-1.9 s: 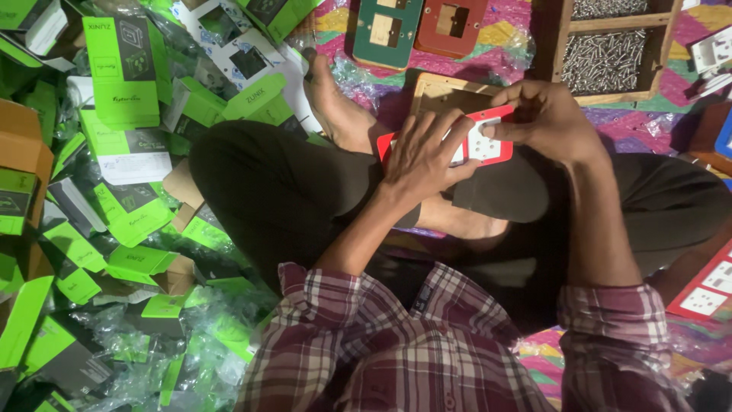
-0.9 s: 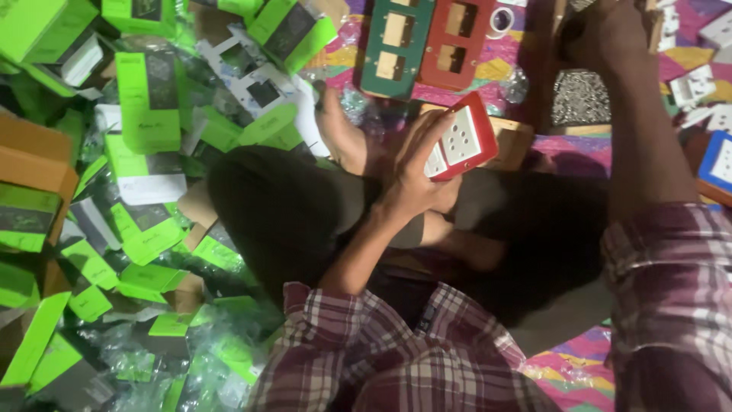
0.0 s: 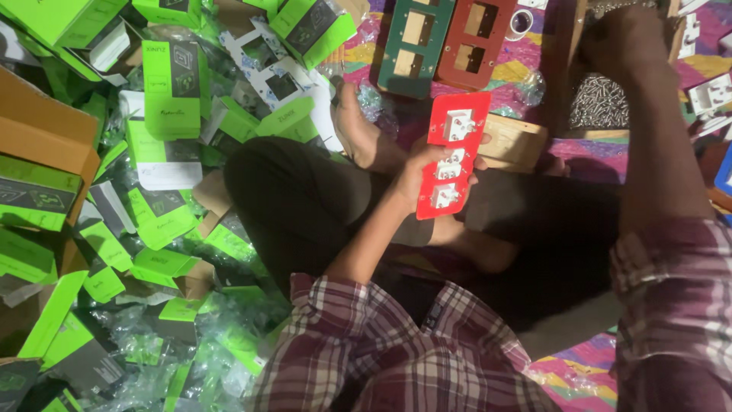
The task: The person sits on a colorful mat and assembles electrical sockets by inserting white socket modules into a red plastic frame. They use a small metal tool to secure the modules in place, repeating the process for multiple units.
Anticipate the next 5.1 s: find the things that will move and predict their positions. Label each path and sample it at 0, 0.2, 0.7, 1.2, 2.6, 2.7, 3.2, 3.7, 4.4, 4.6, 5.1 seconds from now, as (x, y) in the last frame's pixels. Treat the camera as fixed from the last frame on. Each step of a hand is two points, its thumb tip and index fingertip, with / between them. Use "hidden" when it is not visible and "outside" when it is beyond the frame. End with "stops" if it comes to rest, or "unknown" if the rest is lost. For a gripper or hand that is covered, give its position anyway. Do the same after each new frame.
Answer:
left hand: (446, 149)/(476, 133) (448, 150)/(480, 133) (449, 151)/(474, 138) (446, 148)/(474, 138) (453, 145)/(482, 142) (454, 145)/(483, 142) (456, 148)/(484, 146) (457, 149)/(481, 150) (458, 154)/(480, 155) (454, 150)/(479, 153) (445, 142)/(474, 149)
right hand: (580, 45)/(588, 45) (609, 30)/(602, 38) (486, 127)/(486, 123) (482, 131)/(482, 123) (492, 135)/(491, 123) (491, 136)/(492, 124) (495, 140)/(495, 128) (497, 141)/(496, 128) (492, 150)/(500, 137) (491, 154)/(501, 126) (511, 160)/(497, 151)

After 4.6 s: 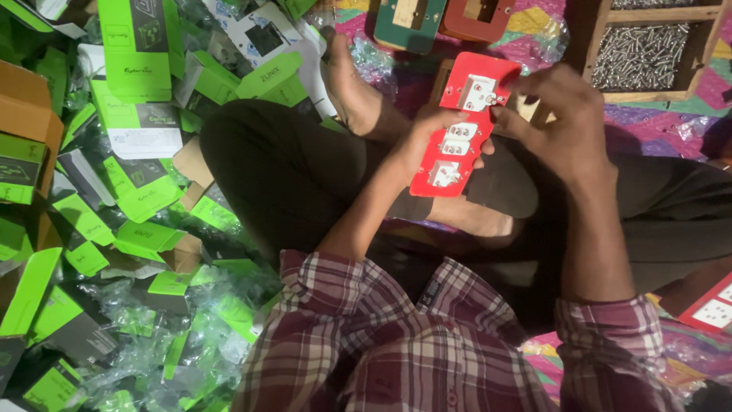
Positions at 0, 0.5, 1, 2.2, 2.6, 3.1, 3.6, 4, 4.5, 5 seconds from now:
red switch plate with white socket modules: (463, 125) (458, 119) (442, 117) (471, 107) (465, 105) (471, 101) (465, 99) (452, 93) (466, 119) (463, 116)
left hand: (460, 113)/(486, 116) (449, 104)/(481, 111) (428, 100)/(463, 107) (475, 133)/(488, 97) (470, 136)/(482, 95) (473, 139)/(487, 95) (472, 126)/(493, 92) (465, 118)/(460, 69) (469, 120)/(477, 76) (467, 116)/(479, 76)
right hand: (499, 117)/(512, 85) (521, 124)/(507, 114) (455, 140)/(475, 66) (639, 52)/(634, 56) (533, 88)/(526, 82) (507, 101)/(503, 96) (619, 15)/(622, 10) outside outside (499, 79)/(500, 77)

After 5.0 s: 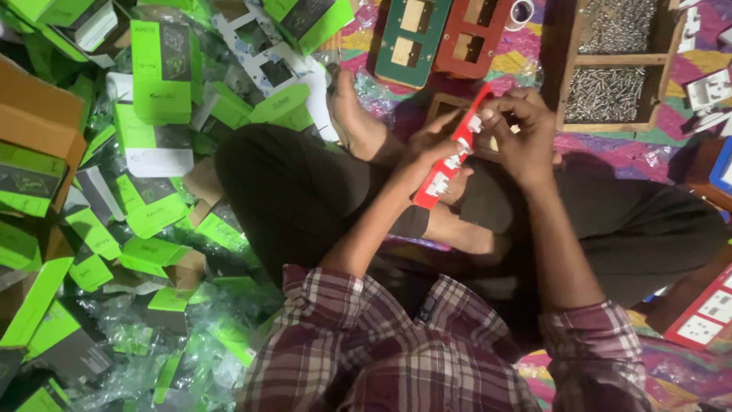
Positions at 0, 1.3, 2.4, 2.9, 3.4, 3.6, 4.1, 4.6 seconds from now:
right hand: (486, 114)/(487, 112) (488, 109)/(497, 113) (487, 123)/(493, 114) (492, 131)/(494, 118) (489, 129)/(495, 117) (490, 126)/(495, 119) stops

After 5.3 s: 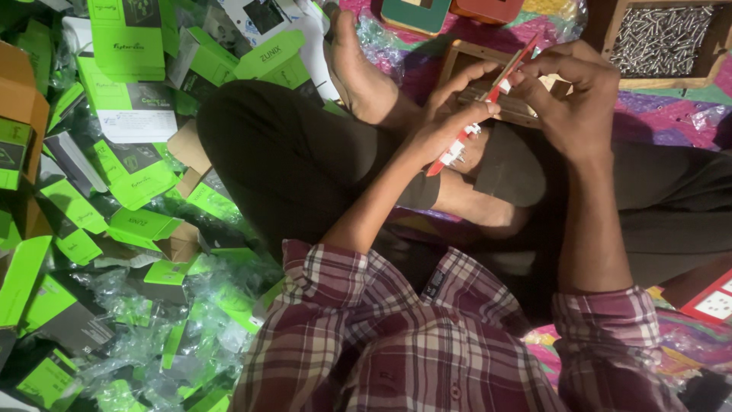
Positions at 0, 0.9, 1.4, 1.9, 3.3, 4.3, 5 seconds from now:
right hand: (516, 76)/(522, 72) (519, 78)/(520, 70) (511, 82)/(517, 71) (516, 73)/(520, 71) (531, 66)/(530, 68) (511, 77)/(524, 68) (506, 83)/(514, 69)

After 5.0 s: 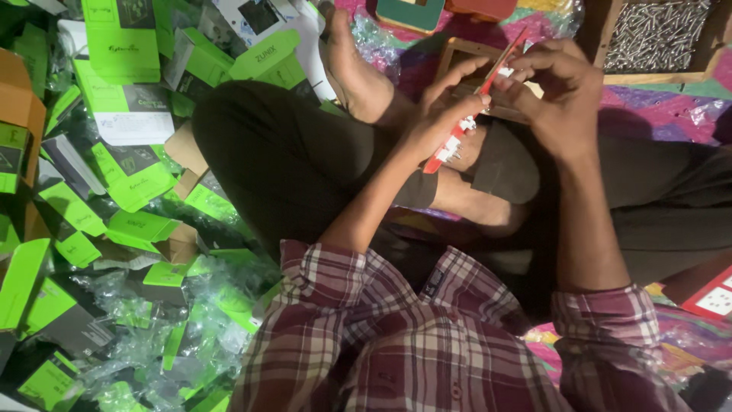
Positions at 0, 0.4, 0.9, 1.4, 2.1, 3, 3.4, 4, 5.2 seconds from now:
red switch plate with white socket modules: (476, 102) (472, 101) (483, 84) (465, 81) (452, 72) (444, 73) (448, 74) (457, 74) (463, 71)
left hand: (483, 103)/(485, 63) (480, 101)/(482, 60) (489, 123)/(501, 82) (472, 115)/(489, 83) (465, 108)/(470, 78) (454, 102)/(463, 64) (461, 106)/(468, 66) (472, 111)/(482, 70) (476, 106)/(484, 65)
right hand: (504, 81)/(512, 66) (550, 58)/(544, 60) (564, 80)/(529, 73) (508, 84)/(494, 72) (485, 74)/(500, 67) (625, 12)/(627, 8) (634, 24)/(644, 15) (533, 62)/(534, 50) (505, 94)/(500, 72)

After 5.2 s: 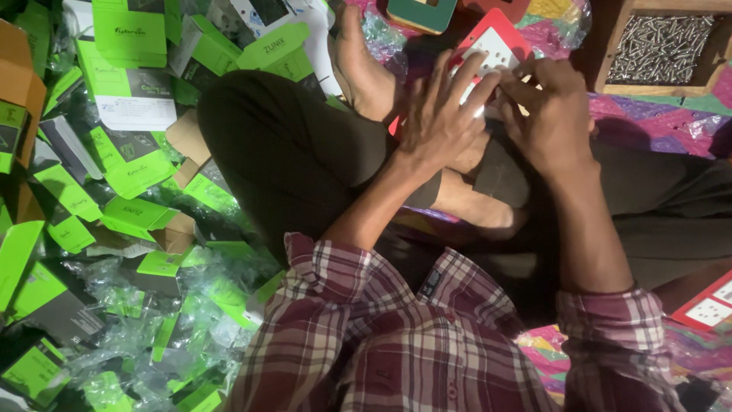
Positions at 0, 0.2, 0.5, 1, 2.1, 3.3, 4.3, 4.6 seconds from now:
red switch plate with white socket modules: (467, 76) (462, 74) (461, 73) (462, 56) (458, 78) (476, 108) stops
left hand: (477, 110)/(488, 70) (475, 112)/(485, 73) (473, 113)/(480, 76) (473, 96)/(480, 45) (459, 76)/(466, 35) (484, 101)/(499, 68) (486, 105)/(502, 70) (489, 107)/(506, 72)
right hand: (507, 100)/(503, 78) (513, 103)/(507, 62) (501, 110)/(502, 61) (497, 89)/(504, 81) (507, 76)/(509, 69) (515, 80)/(521, 79) (519, 84)/(524, 79) (521, 83)/(524, 76)

